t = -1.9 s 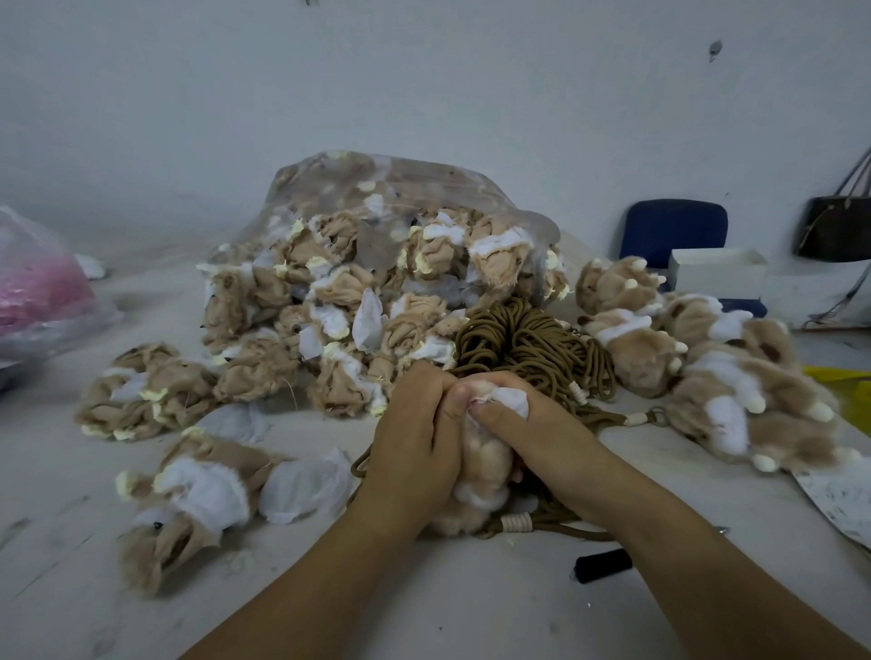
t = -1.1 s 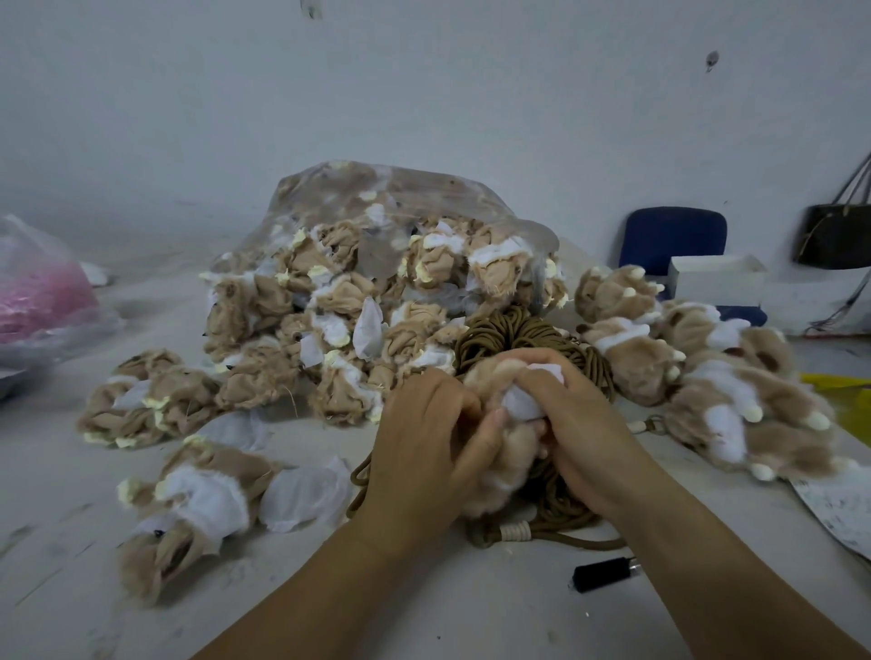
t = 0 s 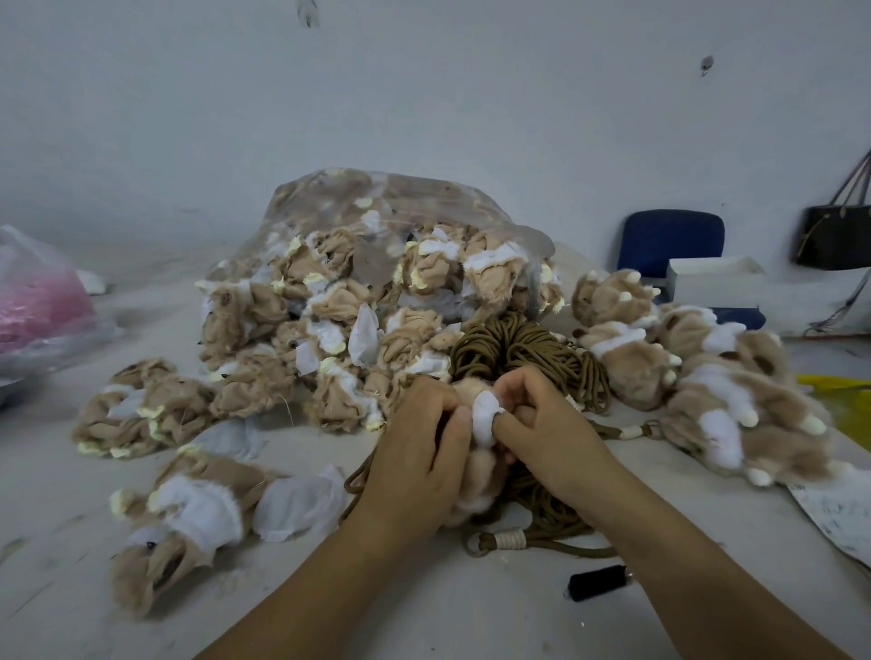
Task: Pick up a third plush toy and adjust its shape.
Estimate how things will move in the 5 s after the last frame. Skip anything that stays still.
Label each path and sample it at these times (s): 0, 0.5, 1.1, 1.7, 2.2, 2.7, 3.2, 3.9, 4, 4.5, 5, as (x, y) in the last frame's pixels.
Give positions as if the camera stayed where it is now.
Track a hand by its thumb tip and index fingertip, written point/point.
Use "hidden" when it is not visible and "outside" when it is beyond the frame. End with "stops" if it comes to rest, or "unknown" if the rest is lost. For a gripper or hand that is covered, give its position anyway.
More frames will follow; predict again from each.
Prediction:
tan and white plush toy: (476, 452) (466, 460) (479, 442) (476, 456) (489, 458) (480, 452) (482, 452) (462, 447) (461, 446) (473, 458) (495, 455)
left hand: (467, 408)/(464, 424) (469, 403)/(467, 378) (459, 400)/(463, 381) (463, 400)/(467, 407) (473, 408)/(471, 414) (466, 402)/(462, 399) (502, 408)/(479, 410) (431, 391)/(438, 377) (430, 391)/(429, 378) (452, 392)/(432, 415) (495, 415)/(465, 346)
right hand: (478, 409)/(486, 401) (478, 403)/(480, 395) (486, 391)/(476, 395) (479, 409)/(478, 380) (482, 404)/(490, 404) (490, 399)/(465, 393) (482, 393)/(487, 389) (494, 379)/(495, 395) (479, 390)/(495, 407) (480, 401)/(506, 429) (502, 384)/(479, 386)

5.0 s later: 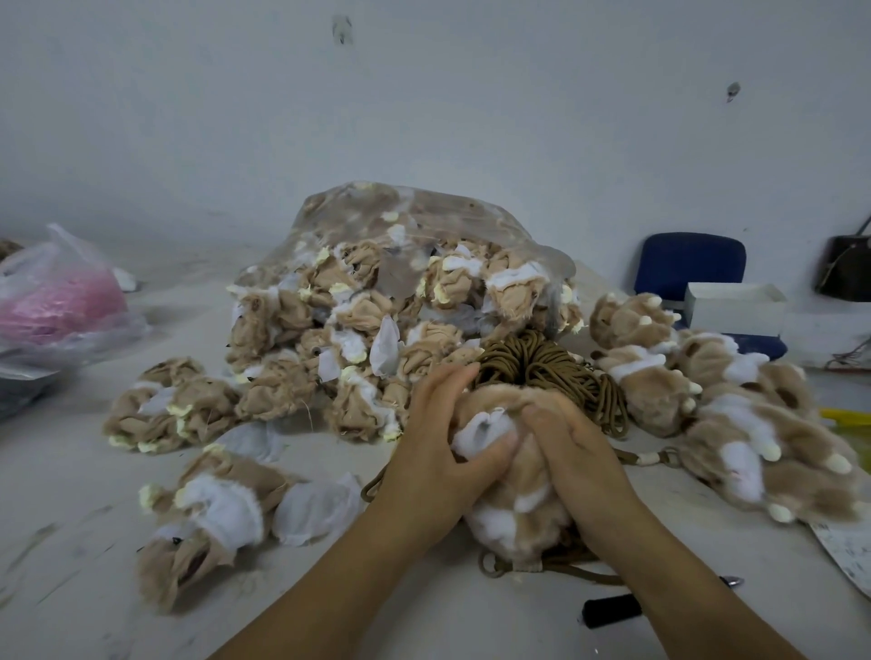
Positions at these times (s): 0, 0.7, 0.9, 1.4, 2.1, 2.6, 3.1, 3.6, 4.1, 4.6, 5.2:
tan and white plush toy: (514, 474) (518, 465) (525, 457) (530, 466) (514, 465) (482, 462) (495, 468) (496, 468) (489, 479) (508, 475) (515, 476)
left hand: (517, 433)/(489, 363) (506, 428)/(487, 378) (512, 439)/(502, 396) (493, 434)/(499, 412) (488, 413)/(482, 420) (466, 399)/(462, 414) (462, 403)/(471, 410) (468, 402)/(478, 411) (481, 425)/(463, 428) (487, 420)/(504, 412) (484, 433)/(515, 414)
right hand: (523, 402)/(501, 404) (529, 397)/(516, 409) (539, 386)/(520, 389) (533, 391)/(506, 403) (524, 390)/(507, 395) (494, 426)/(505, 417) (508, 423)/(510, 426) (501, 413)/(507, 423) (487, 430)/(493, 437) (511, 404)/(513, 420) (521, 401)/(523, 420)

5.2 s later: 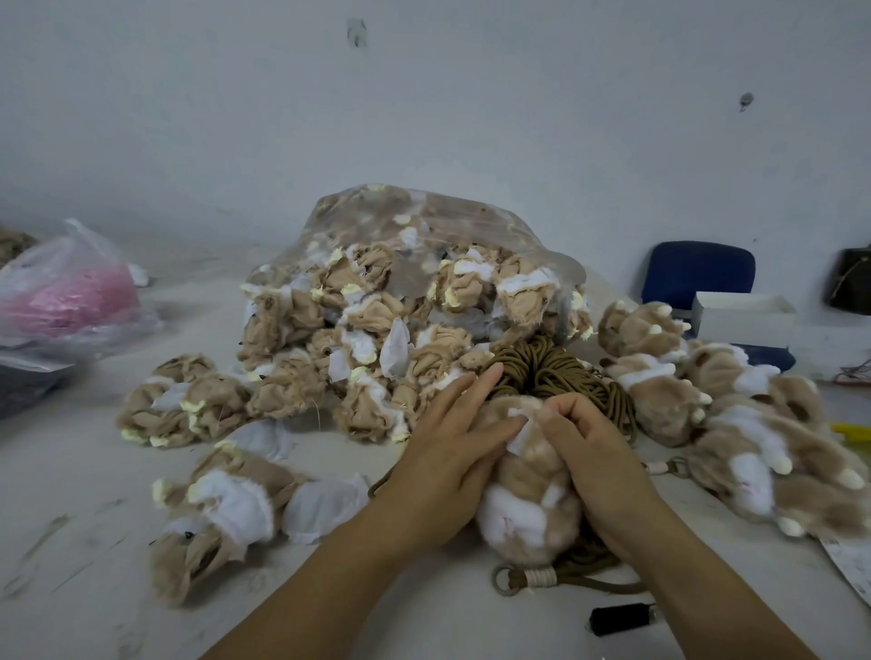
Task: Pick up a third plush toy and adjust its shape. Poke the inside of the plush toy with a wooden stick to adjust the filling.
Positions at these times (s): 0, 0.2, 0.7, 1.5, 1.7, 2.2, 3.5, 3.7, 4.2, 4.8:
tan and white plush toy: (525, 482) (511, 484) (490, 467) (583, 411) (574, 421) (361, 398) (394, 421) (388, 404) (452, 415) (475, 464)
thin wooden stick: hidden hidden hidden hidden hidden (342, 567) (339, 575) (381, 540) (598, 353) (636, 415)
left hand: (495, 438)/(525, 420) (494, 424)/(496, 431) (471, 408)/(450, 422) (467, 392)/(476, 387) (501, 421)/(492, 382) (361, 398)/(374, 398) (343, 349)/(383, 381) (320, 352)/(379, 374) (458, 404)/(456, 380) (498, 428)/(503, 398)
right hand: (534, 407)/(534, 426) (505, 426)/(515, 441) (489, 432)/(505, 430) (624, 362)/(612, 378) (608, 365)/(594, 388) (570, 394)/(584, 435) (356, 548)/(359, 564) (386, 538)/(390, 529) (599, 368)/(585, 351) (526, 421)/(505, 414)

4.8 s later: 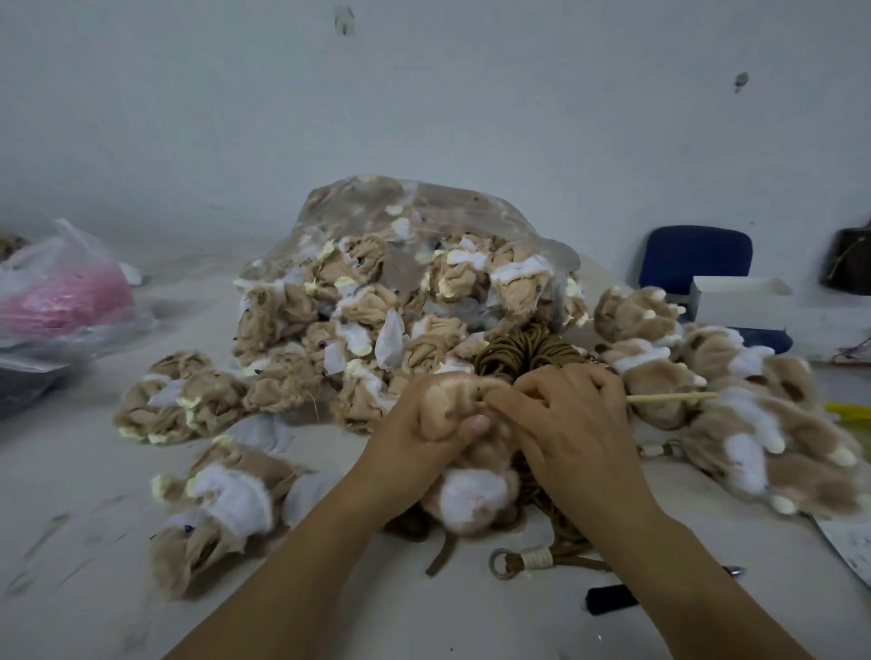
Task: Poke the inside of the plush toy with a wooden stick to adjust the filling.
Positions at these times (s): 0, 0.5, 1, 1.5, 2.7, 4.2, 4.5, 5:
tan and white plush toy: (470, 452) (463, 476) (467, 452) (453, 466) (456, 482) (478, 475) (487, 478) (479, 475)
thin wooden stick: (629, 399) (564, 434) (567, 455) (581, 451) (603, 449) hidden hidden (589, 447)
left hand: (492, 415)/(496, 386) (463, 407)/(494, 419) (481, 392)/(471, 367) (420, 362)/(474, 390) (486, 404)/(499, 418) (467, 380)/(498, 420) (458, 381)/(507, 409) (436, 368)/(494, 376)
right hand: (519, 407)/(499, 401) (493, 424)/(498, 423) (503, 407)/(505, 416) (495, 425)/(497, 432) (500, 421)/(502, 428) (500, 411)/(489, 416) (499, 410)/(498, 413) (509, 414)/(498, 423)

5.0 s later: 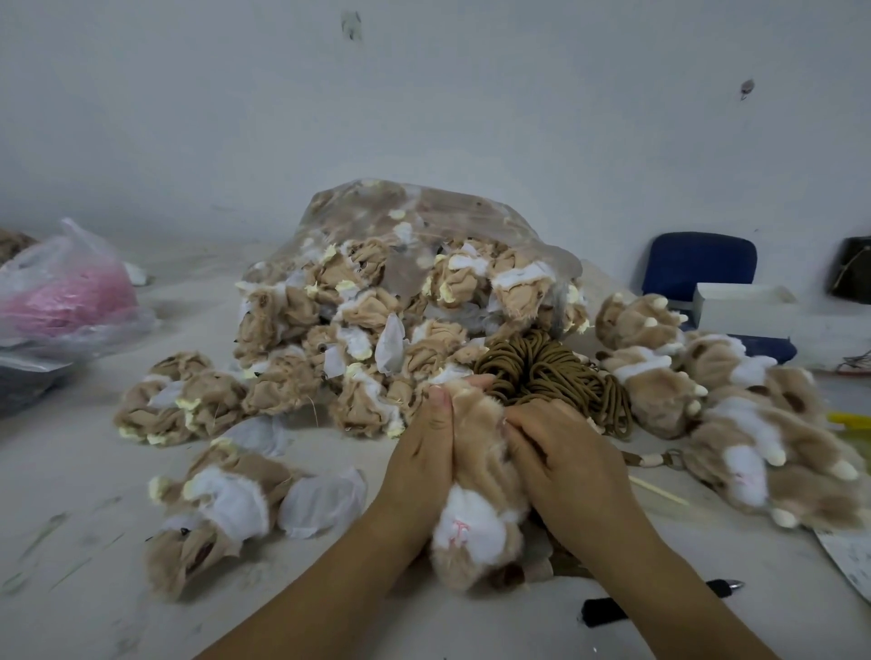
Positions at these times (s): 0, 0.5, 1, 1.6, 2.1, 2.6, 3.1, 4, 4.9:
tan and white plush toy: (476, 483) (489, 483) (475, 495) (461, 492) (474, 495) (472, 482) (469, 501) (452, 450) (450, 439)
thin wooden stick: (588, 457) (557, 477) (555, 474) (550, 481) (547, 482) (562, 478) (562, 475) (584, 455) (584, 456)
left hand: (435, 375)/(493, 384) (459, 403)/(490, 405) (486, 420)/(486, 429) (425, 401)/(459, 414) (450, 419)/(451, 399) (456, 401)/(467, 411) (457, 383)/(489, 422) (451, 364)/(475, 365) (420, 351)/(454, 347)
right hand: (507, 422)/(496, 431) (507, 431)/(497, 434) (504, 449)/(501, 441) (491, 456)/(495, 472) (484, 459)/(496, 466) (509, 441)/(514, 464) (501, 442)/(504, 466) (523, 432)/(538, 460) (526, 432)/(536, 461)

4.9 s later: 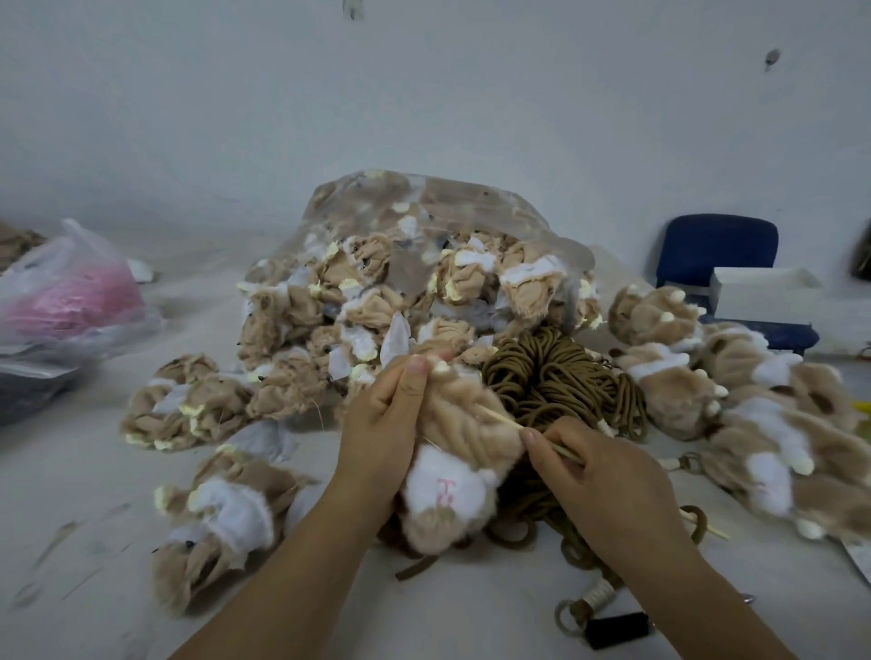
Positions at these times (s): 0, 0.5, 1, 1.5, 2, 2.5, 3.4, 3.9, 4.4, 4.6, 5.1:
tan and white plush toy: (456, 452) (457, 462) (451, 458) (461, 472) (471, 476) (475, 471) (498, 492) (491, 484) (499, 482) (512, 492) (504, 493)
thin wooden stick: (596, 468) (583, 466) (587, 467) (577, 472) (579, 471) (567, 479) (566, 479) hidden hidden hidden hidden
left hand: (423, 361)/(459, 354) (429, 374)/(461, 366) (421, 370)/(453, 366) (441, 384)/(474, 381) (456, 387)/(483, 378) (459, 385)/(488, 403) (506, 414)/(486, 440) (498, 404)/(504, 390) (503, 410)/(513, 402) (507, 414)/(505, 432) (504, 411)/(488, 448)
right hand: (535, 445)/(546, 470) (529, 439)/(536, 462) (525, 443)/(531, 468) (515, 450)/(528, 478) (520, 449)/(520, 466) (517, 444)/(521, 465) (511, 431)/(502, 444) (529, 428)/(513, 437) (527, 432)/(512, 442) (527, 433)/(507, 440) (521, 426)/(510, 450)

